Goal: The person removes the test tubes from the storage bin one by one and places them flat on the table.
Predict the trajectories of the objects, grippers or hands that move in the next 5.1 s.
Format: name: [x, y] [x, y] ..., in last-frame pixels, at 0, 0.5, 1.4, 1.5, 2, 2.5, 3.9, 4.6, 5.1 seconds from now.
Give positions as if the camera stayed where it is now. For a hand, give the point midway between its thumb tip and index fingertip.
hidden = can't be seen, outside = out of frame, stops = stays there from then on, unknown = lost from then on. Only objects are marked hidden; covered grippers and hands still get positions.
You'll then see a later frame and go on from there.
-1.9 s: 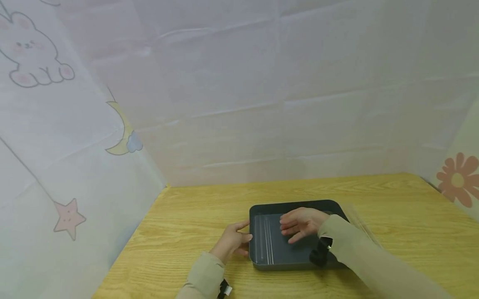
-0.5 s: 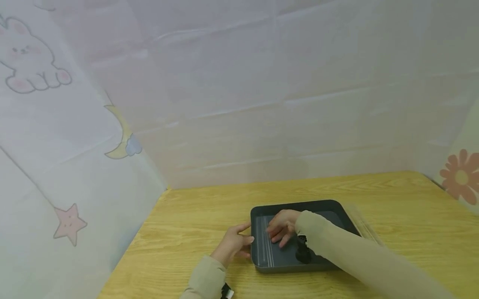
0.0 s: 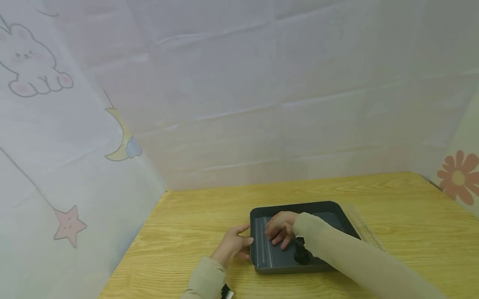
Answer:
clear glass test tube: [268, 243] [281, 237] [303, 229] [304, 229] [316, 229] [322, 229] [349, 226] [362, 226] [367, 227]
right hand: [271, 232] [278, 224] [298, 213] [300, 212] [310, 211] [315, 210] [341, 208] [354, 210] [360, 210]

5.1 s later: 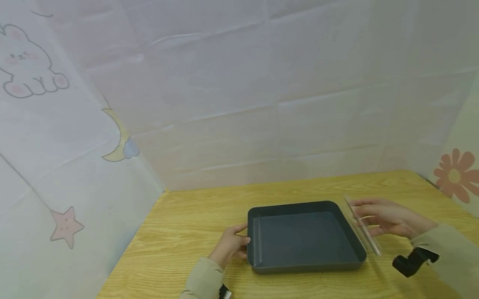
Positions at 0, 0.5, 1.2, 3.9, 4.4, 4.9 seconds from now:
clear glass test tube: [363, 226] [371, 227] [378, 228] stops
right hand: [357, 209] [363, 213] [371, 212] [372, 218] [375, 219] [368, 208]

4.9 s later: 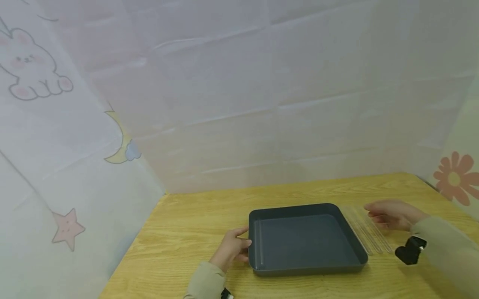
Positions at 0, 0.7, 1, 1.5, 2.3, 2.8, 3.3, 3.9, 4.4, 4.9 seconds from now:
right hand: [368, 210] [347, 207] [339, 207] [325, 208] [306, 207] [296, 210] [284, 214] [276, 220] [272, 225] [269, 226]

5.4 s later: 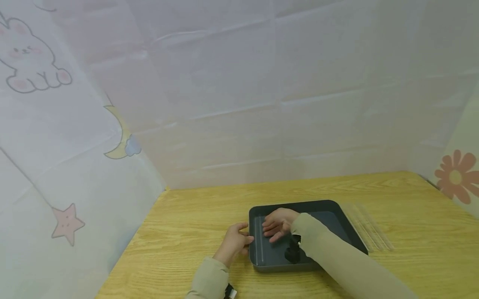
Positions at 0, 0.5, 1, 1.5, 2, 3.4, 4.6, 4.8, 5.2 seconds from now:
clear glass test tube: [260, 240] [261, 240] [261, 238] [273, 231] [288, 228] [315, 228] [338, 227] [342, 227] [350, 228]
right hand: [269, 225] [266, 226] [265, 225] [273, 215] [286, 209] [312, 208] [334, 207] [338, 207] [346, 207]

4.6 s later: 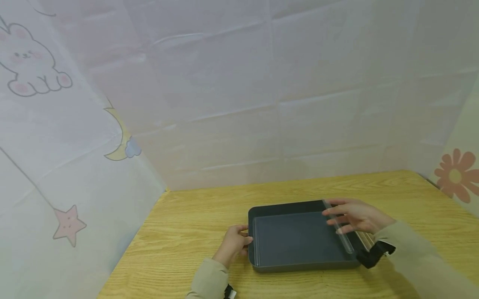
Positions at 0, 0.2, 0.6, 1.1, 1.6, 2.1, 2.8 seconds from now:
clear glass test tube: [338, 227] [341, 227] [349, 228] [356, 227] [366, 226] [374, 226] [381, 226]
right hand: [333, 207] [337, 207] [345, 207] [353, 208] [359, 206] [364, 206] [371, 206]

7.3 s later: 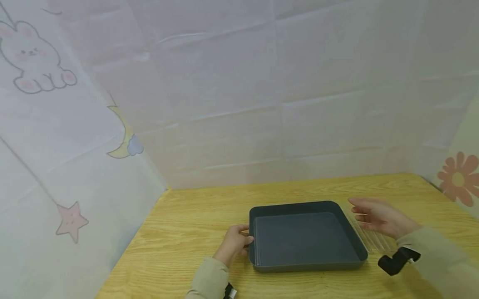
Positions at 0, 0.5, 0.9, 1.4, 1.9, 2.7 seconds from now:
right hand: [356, 202] [343, 202] [333, 204] [324, 206] [317, 208] [301, 210]

